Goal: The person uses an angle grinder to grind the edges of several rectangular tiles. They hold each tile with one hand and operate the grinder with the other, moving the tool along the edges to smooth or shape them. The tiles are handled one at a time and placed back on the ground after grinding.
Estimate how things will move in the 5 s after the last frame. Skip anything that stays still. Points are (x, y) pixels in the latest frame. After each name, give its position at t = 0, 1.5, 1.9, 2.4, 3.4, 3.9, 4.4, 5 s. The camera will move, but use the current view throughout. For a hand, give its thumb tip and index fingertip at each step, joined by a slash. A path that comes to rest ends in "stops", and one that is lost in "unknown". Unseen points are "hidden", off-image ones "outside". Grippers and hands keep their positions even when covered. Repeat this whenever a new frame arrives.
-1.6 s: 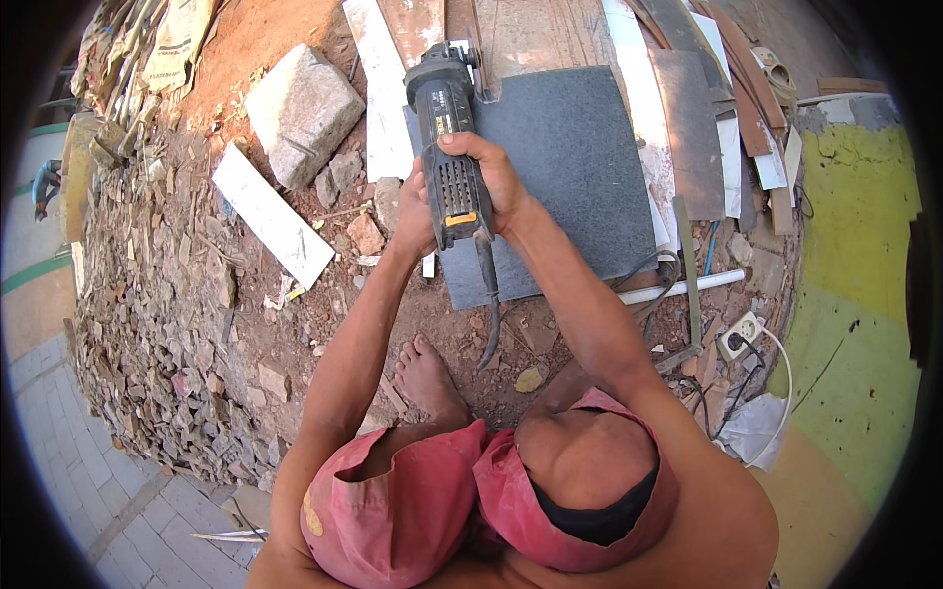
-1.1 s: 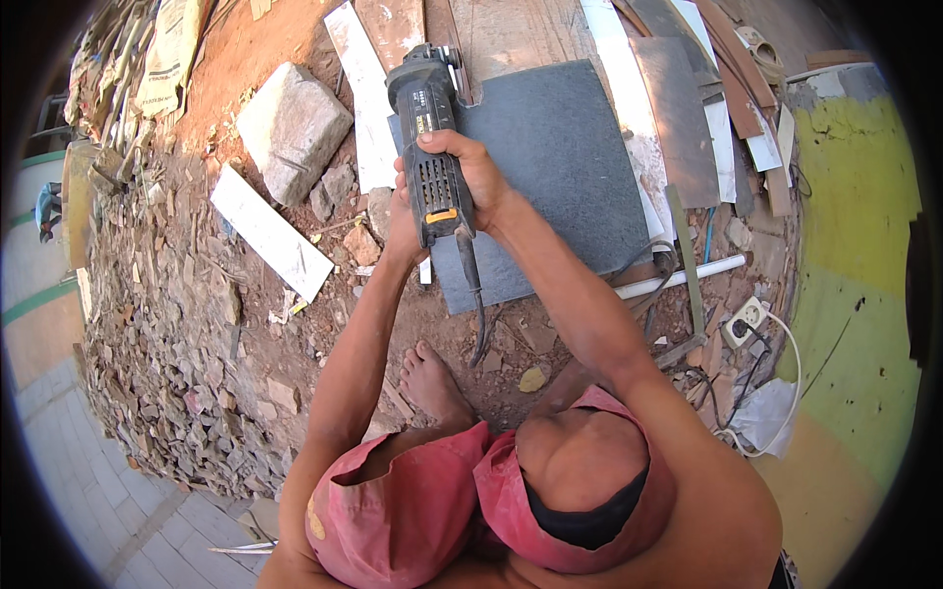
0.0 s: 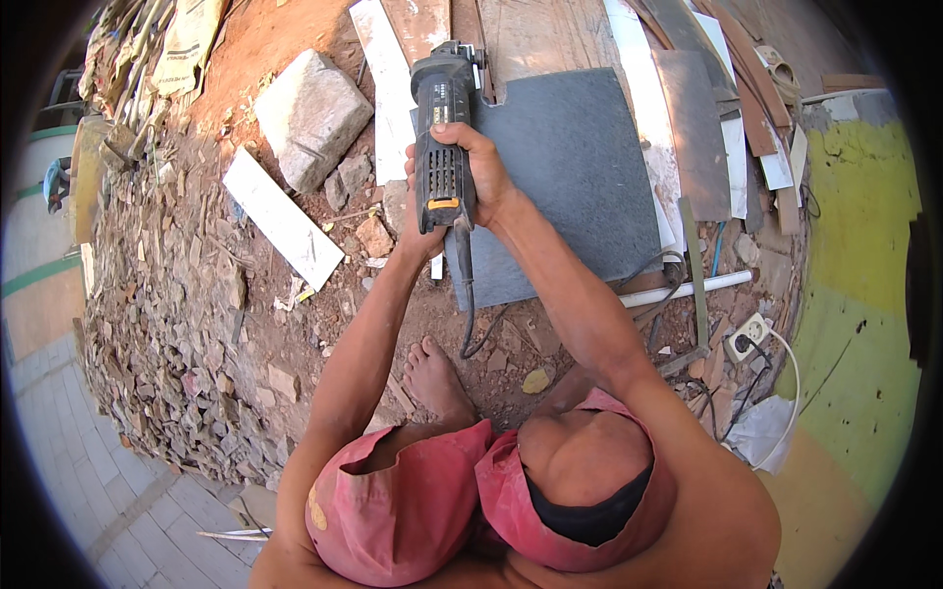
black angle grinder: (445, 135) (439, 140) (443, 139) (453, 145) (463, 151) (448, 138) (436, 136) (435, 131)
right hand: (440, 128)/(408, 150) (431, 132)/(406, 153) (438, 134)/(410, 156) (450, 141)/(420, 165) (465, 150)/(434, 175) (439, 139)/(414, 159) (428, 133)/(406, 147) (428, 127)/(404, 144)

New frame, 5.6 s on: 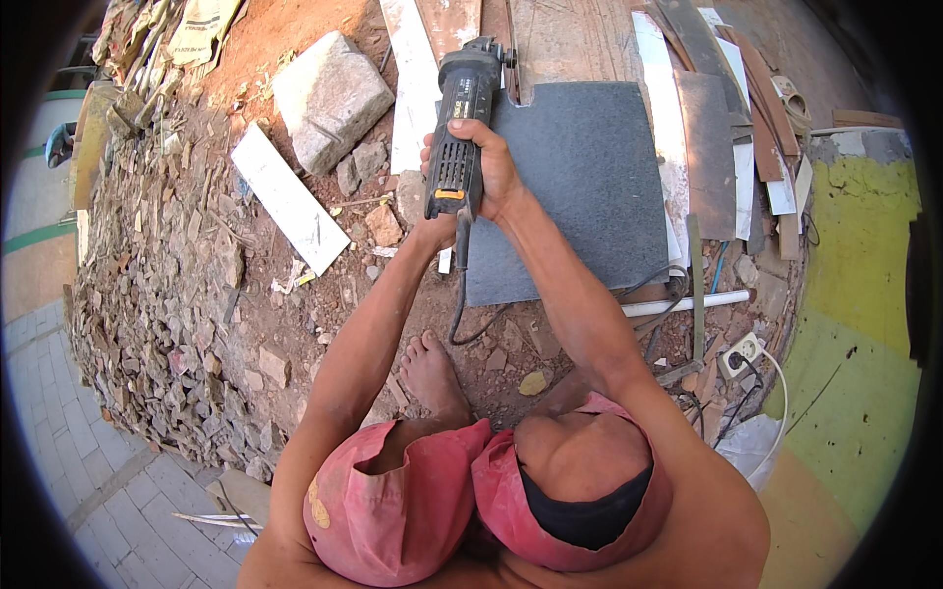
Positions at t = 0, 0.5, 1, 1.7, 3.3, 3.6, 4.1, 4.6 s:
black angle grinder: (461, 128) (463, 131) (468, 138) (480, 144) stops
right hand: (456, 124)/(428, 140) (456, 129)/(430, 144) (463, 138)/(437, 153) (479, 144)/(448, 162) stops

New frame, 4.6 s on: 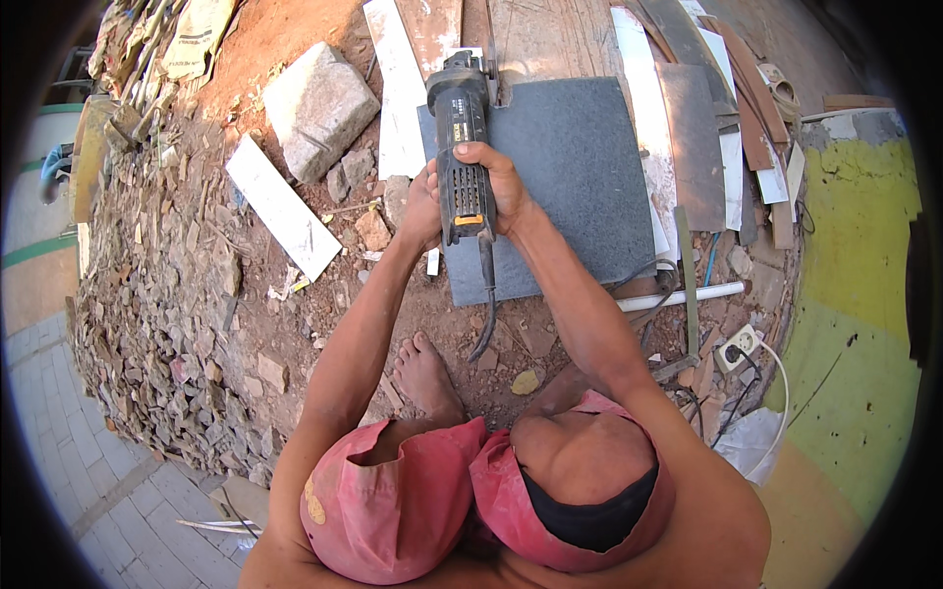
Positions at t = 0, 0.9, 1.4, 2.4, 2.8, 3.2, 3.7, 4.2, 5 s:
left hand: (457, 172)/(461, 160) (468, 175)/(467, 161) (465, 180)/(462, 168) (463, 181)/(463, 171) (468, 182)/(466, 167) (461, 174)/(459, 157) (462, 174)/(460, 158) (458, 170)/(458, 156) (498, 244)/(494, 226)
right hand: (460, 147)/(431, 167) (457, 142)/(425, 159) (456, 144)/(427, 163) (455, 146)/(425, 164) (457, 146)/(427, 165) (460, 145)/(431, 163) (461, 143)/(430, 163) (462, 144)/(431, 164) (447, 187)/(441, 152)

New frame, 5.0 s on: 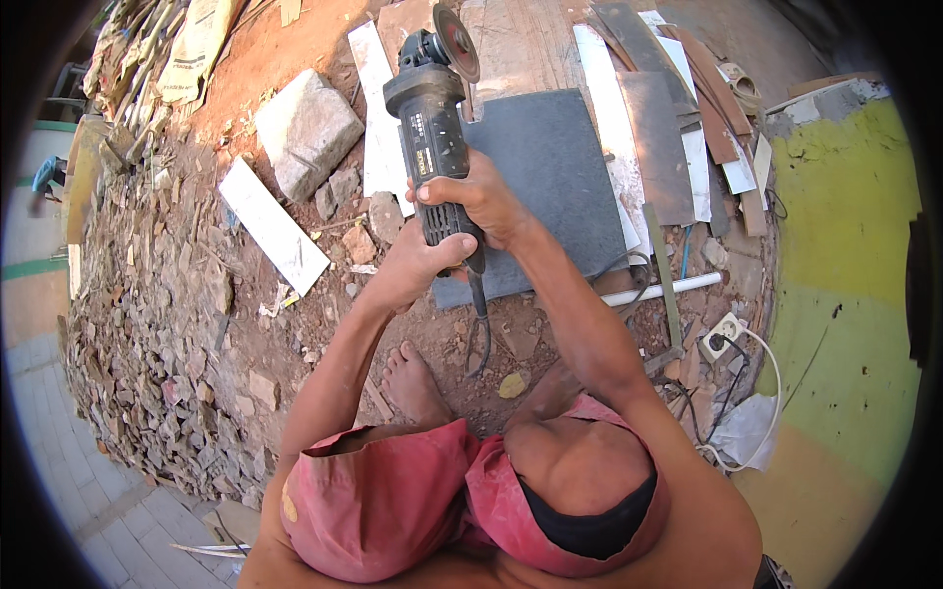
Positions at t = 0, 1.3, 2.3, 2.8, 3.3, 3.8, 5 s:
black angle grinder: (435, 140) (437, 163) (450, 155) (448, 156) (449, 154) (447, 154) (442, 157)
left hand: (472, 240)/(470, 229) (434, 217)/(446, 216) (429, 206)/(435, 206) stops
right hand: (424, 190)/(418, 162) (416, 187)/(426, 169) (433, 173)/(441, 170) (432, 174)/(438, 171) (431, 172)/(438, 169) (430, 173)/(437, 170) (422, 170)/(429, 171)

